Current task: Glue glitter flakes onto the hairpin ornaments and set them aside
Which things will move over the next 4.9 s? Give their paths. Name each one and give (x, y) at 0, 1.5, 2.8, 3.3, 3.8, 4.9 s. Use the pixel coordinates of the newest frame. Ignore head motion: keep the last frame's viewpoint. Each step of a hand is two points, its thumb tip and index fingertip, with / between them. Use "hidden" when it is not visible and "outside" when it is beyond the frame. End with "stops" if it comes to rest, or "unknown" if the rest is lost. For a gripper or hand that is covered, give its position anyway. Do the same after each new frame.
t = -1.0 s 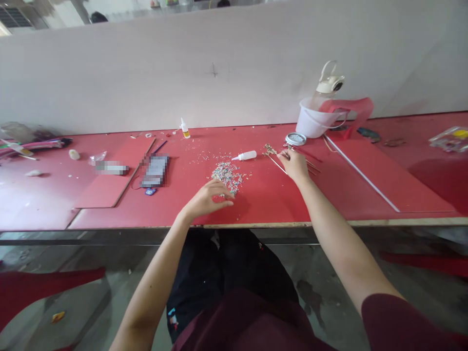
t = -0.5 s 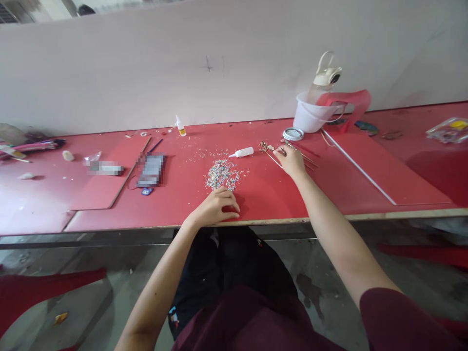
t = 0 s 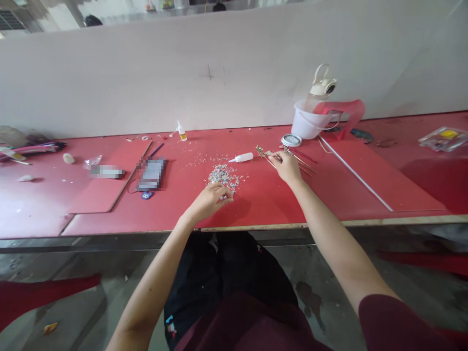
gold ornamental hairpin: (265, 157) (214, 173) (212, 186) stops
bunch of gold hairpins: (301, 163) (301, 163) (301, 163) (301, 163) (290, 160) hidden
left hand: (233, 199)/(231, 201) (214, 171)/(215, 175) (217, 181)/(216, 187) (218, 180)/(215, 183) stops
right hand: (269, 156)/(271, 160) (220, 174)/(223, 178) (222, 172)/(227, 178) (225, 168)/(226, 174) (289, 157)/(291, 156) unknown

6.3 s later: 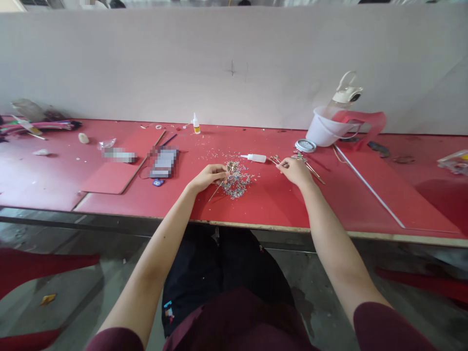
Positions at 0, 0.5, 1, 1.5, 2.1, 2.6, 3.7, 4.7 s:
gold ornamental hairpin: (224, 178) (225, 179) (223, 178) (221, 178) (218, 170) (216, 167) stops
white glue squeeze bottle: (256, 158) (256, 158) (248, 154) (245, 154) (245, 154) (247, 147) (238, 158) (239, 152)
left hand: (230, 174)/(228, 177) (230, 174)/(228, 177) (230, 174)/(228, 176) (228, 171)/(226, 174) (223, 165)/(219, 169) (220, 162)/(218, 166) stops
right hand: (278, 166)/(280, 170) (279, 166)/(281, 168) (254, 159)/(254, 155) (272, 161)/(276, 159) (262, 155)/(259, 157) (247, 152)/(250, 148) (239, 161)/(240, 157) (240, 156)/(241, 152)

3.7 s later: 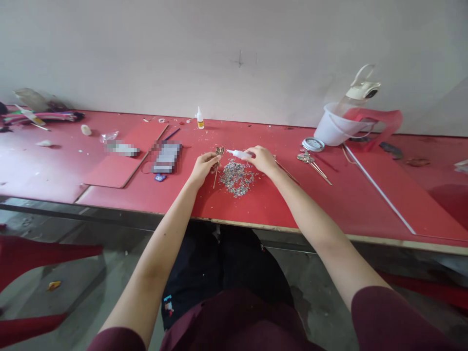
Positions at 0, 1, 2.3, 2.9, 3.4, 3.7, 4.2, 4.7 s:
white glue squeeze bottle: (242, 155) (243, 149) (229, 148) (251, 149) (242, 166) (254, 158) (242, 159) (249, 167)
right hand: (243, 158)/(245, 154) (244, 153)/(245, 149) (228, 151)/(229, 146) (252, 154)/(252, 150) (247, 168)/(246, 163) (254, 161)/(254, 157) (246, 164)/(246, 160) (251, 171)/(256, 171)

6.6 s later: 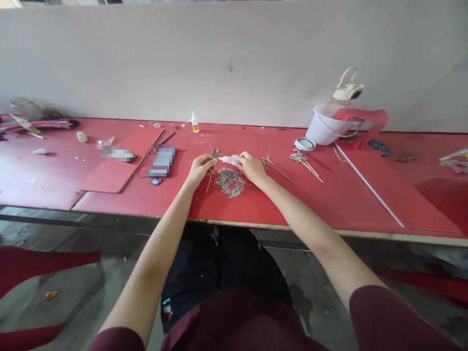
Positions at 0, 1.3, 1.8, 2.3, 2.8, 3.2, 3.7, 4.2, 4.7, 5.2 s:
gold ornamental hairpin: (213, 167) (215, 171) (216, 174) (214, 191) (217, 198) (217, 197) (218, 197) (217, 196) stops
left hand: (218, 160)/(216, 164) (221, 164)/(219, 168) (222, 168)/(220, 172) (220, 184)/(218, 190) (220, 199)/(219, 200) (219, 197)/(217, 200) stops
right hand: (234, 163)/(233, 158) (242, 157)/(242, 159) (238, 166)/(241, 167) (242, 177)/(242, 177) (240, 184)/(240, 184) (237, 193)/(236, 193) (238, 190)/(238, 190) (239, 187)/(239, 188) (238, 191)/(238, 191) (240, 187)/(240, 187)

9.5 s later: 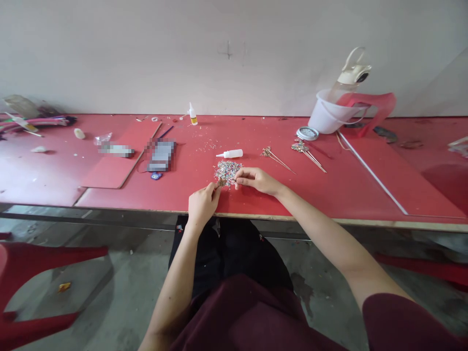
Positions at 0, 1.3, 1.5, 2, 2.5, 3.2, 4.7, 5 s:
gold ornamental hairpin: (219, 186) (219, 187) (220, 187) (219, 186) (218, 186) (219, 187) (232, 189) (230, 188)
left hand: (219, 188)/(216, 191) (220, 189)/(216, 192) (220, 189)/(217, 191) (219, 188)/(215, 191) (219, 187)/(215, 191) (220, 188)/(217, 191) (235, 190)/(232, 195) (233, 189)/(230, 195)
right hand: (237, 179)/(237, 182) (234, 171)/(234, 173) (234, 171)/(234, 172) (235, 168)/(234, 171) (233, 170)/(232, 172) (238, 161)/(238, 164) (237, 168)/(245, 175) (237, 169)/(238, 174)

